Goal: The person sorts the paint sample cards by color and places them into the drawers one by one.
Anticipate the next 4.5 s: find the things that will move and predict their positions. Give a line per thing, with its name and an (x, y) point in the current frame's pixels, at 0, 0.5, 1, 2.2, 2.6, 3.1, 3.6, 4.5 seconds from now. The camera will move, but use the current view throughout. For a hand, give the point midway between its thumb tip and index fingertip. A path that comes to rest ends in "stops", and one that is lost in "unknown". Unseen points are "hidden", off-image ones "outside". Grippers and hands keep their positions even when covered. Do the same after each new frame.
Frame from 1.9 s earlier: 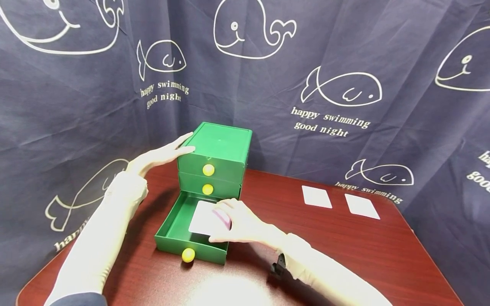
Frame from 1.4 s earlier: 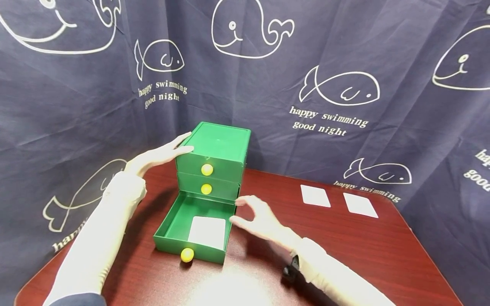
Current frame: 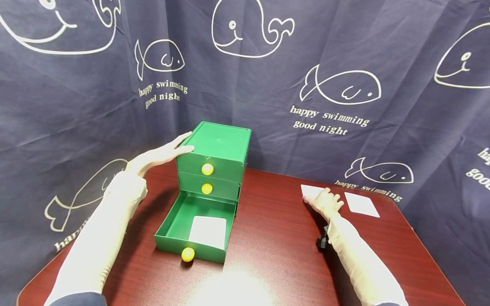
white and pink paint sample card: (315, 194) (313, 194) (311, 195) (304, 195) (289, 198) (271, 208) (251, 218) (207, 220)
right hand: (321, 196) (319, 196) (318, 196) (309, 195) (295, 199) (277, 210) (254, 220) (213, 224)

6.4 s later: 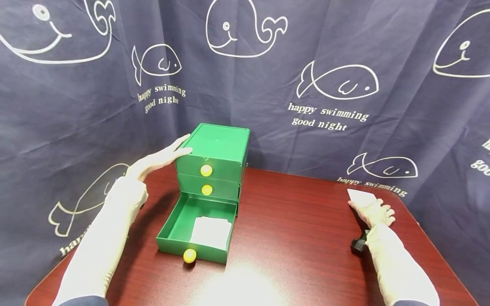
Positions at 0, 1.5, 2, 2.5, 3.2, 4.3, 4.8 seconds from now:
white and pink paint sample card: (364, 201) hidden hidden (353, 195) (319, 193) hidden hidden

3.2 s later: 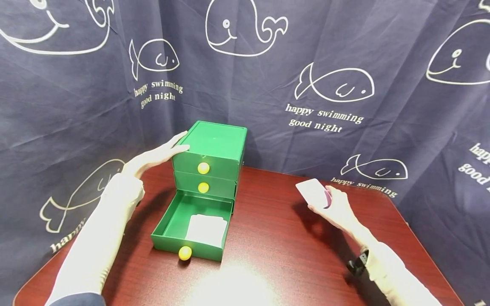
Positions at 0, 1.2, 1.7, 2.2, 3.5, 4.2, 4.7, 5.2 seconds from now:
white and pink paint sample card: (315, 195) hidden hidden hidden (205, 228) (205, 228) (208, 223) (209, 218)
green drawer with yellow knob: (193, 229) (193, 229) (193, 229) (193, 229) (193, 229) (193, 228) (197, 224) (198, 219)

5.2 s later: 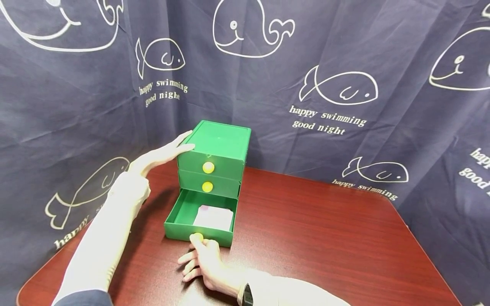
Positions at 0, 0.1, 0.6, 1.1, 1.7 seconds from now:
white and pink paint sample card: (214, 218) (215, 216) (217, 208) (219, 201) hidden
green drawer with yellow knob: (202, 218) (202, 217) (205, 210) (207, 204) (209, 200)
right hand: (192, 243) (192, 241) (196, 229) (201, 217) (205, 208)

